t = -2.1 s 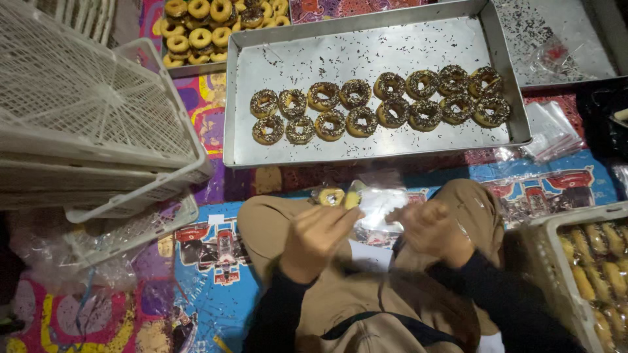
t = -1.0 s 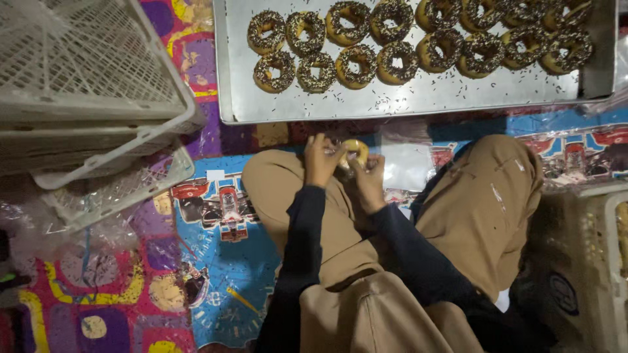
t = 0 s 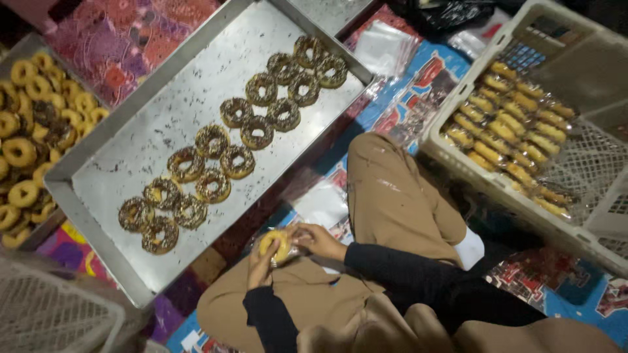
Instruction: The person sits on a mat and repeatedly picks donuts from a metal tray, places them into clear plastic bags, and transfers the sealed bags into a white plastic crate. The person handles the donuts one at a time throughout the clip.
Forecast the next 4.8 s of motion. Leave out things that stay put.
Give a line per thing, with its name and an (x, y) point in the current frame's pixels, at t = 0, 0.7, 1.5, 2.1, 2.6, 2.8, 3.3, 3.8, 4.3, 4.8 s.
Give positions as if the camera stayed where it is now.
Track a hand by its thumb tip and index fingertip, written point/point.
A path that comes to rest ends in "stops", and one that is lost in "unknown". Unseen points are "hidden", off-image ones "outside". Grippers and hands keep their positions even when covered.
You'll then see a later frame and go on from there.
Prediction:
plastic-wrapped donut: (275, 244) (277, 255) (401, 218) (449, 191) (558, 183) hidden hidden hidden hidden hidden
pair of plastic-wrapped donuts: (283, 257) (261, 281) (432, 254) (507, 223) (561, 194) hidden hidden hidden hidden hidden
chocolate sprinkle donut: (135, 214) (135, 214) (135, 214) (135, 214) (135, 214) (135, 214) (135, 214) (135, 214) (135, 214) (111, 223)
clear plastic bag: hidden hidden hidden hidden hidden hidden (312, 204) (320, 218) (214, 264) (128, 306)
left hand: (276, 241)/(273, 232) (259, 268)/(269, 244) (395, 260)/(371, 207) (413, 257)/(388, 191) (316, 238)/(319, 222) (269, 284)/(267, 277) (296, 271)/(281, 262) (313, 203)/(307, 204) (187, 286)/(181, 260) (97, 339)/(106, 307)
right hand: (293, 239)/(286, 234) (304, 237)/(292, 234) (408, 254)/(435, 184) (446, 226)/(474, 177) (546, 185)/(569, 148) (525, 182)/(536, 141) (313, 190)/(309, 188) (325, 218)/(321, 219) (259, 270)/(235, 254) (137, 216)/(76, 207)

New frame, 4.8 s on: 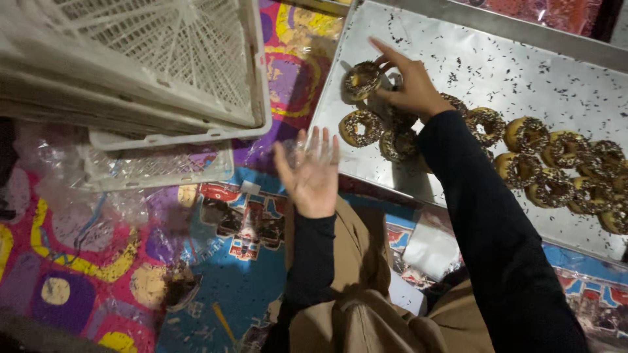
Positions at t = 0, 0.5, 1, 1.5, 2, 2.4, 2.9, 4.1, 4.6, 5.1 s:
chocolate sprinkle donut: (363, 80) (451, 253) (579, 332) outside outside (460, 329) (356, 265) (398, 229) stops
chocolate sprinkle donut: (360, 127) (360, 127) (360, 127) (360, 127) (360, 127) (360, 127) (360, 127) (360, 127) (399, 208) (453, 268)
clear plastic bag: (314, 157) (396, 206) (585, 350) outside outside (477, 326) (359, 267) (399, 227) stops
clear plastic bag: hidden hidden hidden hidden hidden hidden hidden (326, 223) (329, 187) (460, 300)
left hand: (276, 150)/(300, 135) (360, 187)/(372, 158) (501, 298)/(492, 236) outside/(537, 344) outside (452, 269)/(457, 253) (346, 252)/(334, 247) (291, 199)/(299, 193) (295, 170)/(308, 153) (416, 267)/(394, 211)
right hand: (376, 99)/(375, 42) (449, 270)/(574, 255) outside outside outside/(514, 352) (505, 341)/(526, 297) (391, 262)/(395, 268) (381, 202)/(366, 166) (410, 234)/(483, 160) (457, 314)/(557, 306)

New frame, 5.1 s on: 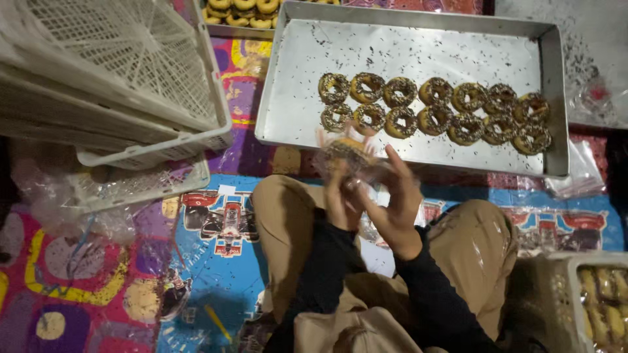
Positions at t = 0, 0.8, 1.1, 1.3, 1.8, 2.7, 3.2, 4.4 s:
chocolate sprinkle donut: (351, 155) (433, 187) (374, 210) (354, 195) (325, 223) (358, 187) stops
chocolate sprinkle donut: (337, 118) (337, 118) (337, 118) (337, 118) (337, 118) (337, 118) (337, 118) (431, 219)
clear plastic bag: (348, 161) (433, 190) (383, 203) (359, 190) (328, 220) (357, 191) hidden hidden
clear plastic bag: hidden hidden hidden hidden hidden (451, 213) (279, 174) (380, 188)
left hand: (330, 164)/(313, 137) (407, 209)/(418, 194) (365, 183)/(360, 177) (343, 155)/(338, 157) (314, 215)/(309, 215) (437, 237)/(447, 224) (257, 172)/(261, 164) (369, 188)/(364, 168)
right hand: (359, 183)/(396, 138) (425, 209)/(431, 196) (430, 217)/(431, 175) (371, 188)/(368, 169) (367, 216)/(370, 217) (427, 230)/(430, 209) (343, 142)/(348, 106) (445, 207)/(462, 179)

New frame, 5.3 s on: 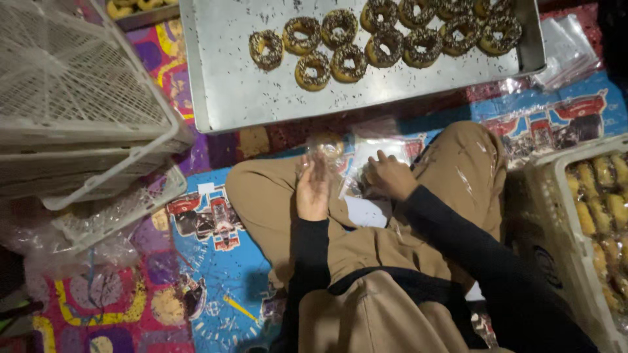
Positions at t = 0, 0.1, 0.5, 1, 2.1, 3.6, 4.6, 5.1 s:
chocolate sprinkle donut: (371, 176) (368, 177) (375, 185) (380, 178) (356, 164) (389, 166) (323, 199) (288, 207)
clear plastic bag: (319, 167) (319, 166) (323, 168) (321, 168) (351, 161) (379, 166) (326, 187) (286, 198)
left hand: (310, 167)/(304, 156) (314, 165)/(307, 156) (323, 163)/(318, 156) (331, 166)/(314, 154) (348, 168)/(327, 141) (368, 183)/(366, 167) (297, 173)/(296, 169) (247, 172)/(249, 173)
right hand: (372, 181)/(372, 163) (377, 182)/(380, 158) (384, 188)/(392, 154) (382, 195)/(401, 150) (371, 180)/(392, 133) (383, 181)/(379, 171) (357, 198)/(350, 165) (296, 172)/(295, 174)

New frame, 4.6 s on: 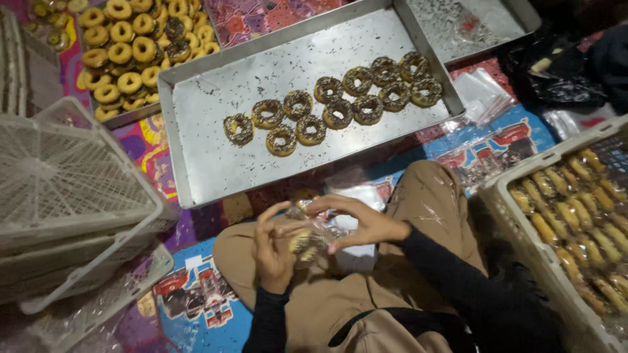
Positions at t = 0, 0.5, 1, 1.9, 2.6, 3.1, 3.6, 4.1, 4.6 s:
chocolate sprinkle donut: (305, 204) (305, 204) (305, 204) (408, 214) outside outside outside hidden hidden
chocolate sprinkle donut: (305, 199) (305, 199) (305, 199) (409, 203) outside outside outside hidden hidden
chocolate sprinkle donut: (306, 244) (279, 261) (283, 250) (407, 194) outside outside outside hidden hidden
clear plastic bag: (308, 233) (275, 252) (283, 250) hidden hidden hidden hidden hidden hidden
left hand: (281, 225)/(279, 222) (237, 233)/(239, 234) (269, 254)/(264, 259) (392, 209)/(387, 181) (387, 206)/(397, 206) (370, 205)/(381, 209) (344, 217)/(357, 218) (293, 241)/(306, 236) (317, 242)/(325, 237)
right hand: (338, 240)/(326, 211) (282, 226)/(281, 229) (296, 244)/(300, 251) (395, 217)/(403, 188) outside outside outside (394, 206)/(392, 199) (366, 204)/(364, 196)

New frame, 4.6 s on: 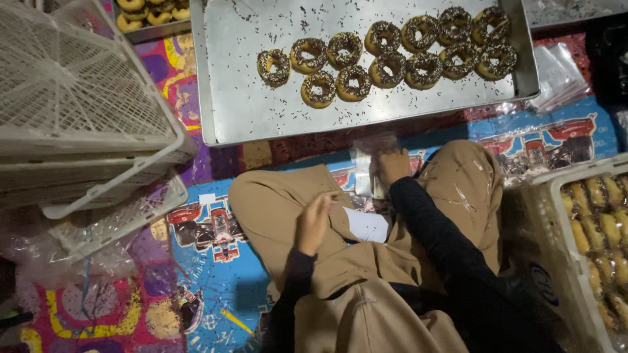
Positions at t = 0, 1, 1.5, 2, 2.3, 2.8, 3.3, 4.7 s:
chocolate sprinkle donut: (274, 67) (274, 67) (274, 67) (274, 67) (274, 67) (274, 67) (277, 67) (347, 174)
clear plastic bag: (373, 167) (356, 174) (360, 184) (364, 174) (355, 189) (371, 177) (239, 141) (339, 180)
left hand: (325, 201)/(334, 197) (345, 186)/(333, 175) (343, 177)/(349, 171) (354, 161)/(364, 166) (348, 176)/(358, 182) (387, 199)/(390, 187) (209, 143)/(216, 138) (321, 165)/(324, 144)
right hand: (380, 167)/(379, 158) (359, 186)/(356, 184) (370, 191)/(360, 183) (374, 187)/(369, 172) (360, 202)/(358, 190) (363, 199)/(352, 175) (273, 91)/(265, 44) (360, 190)/(339, 148)

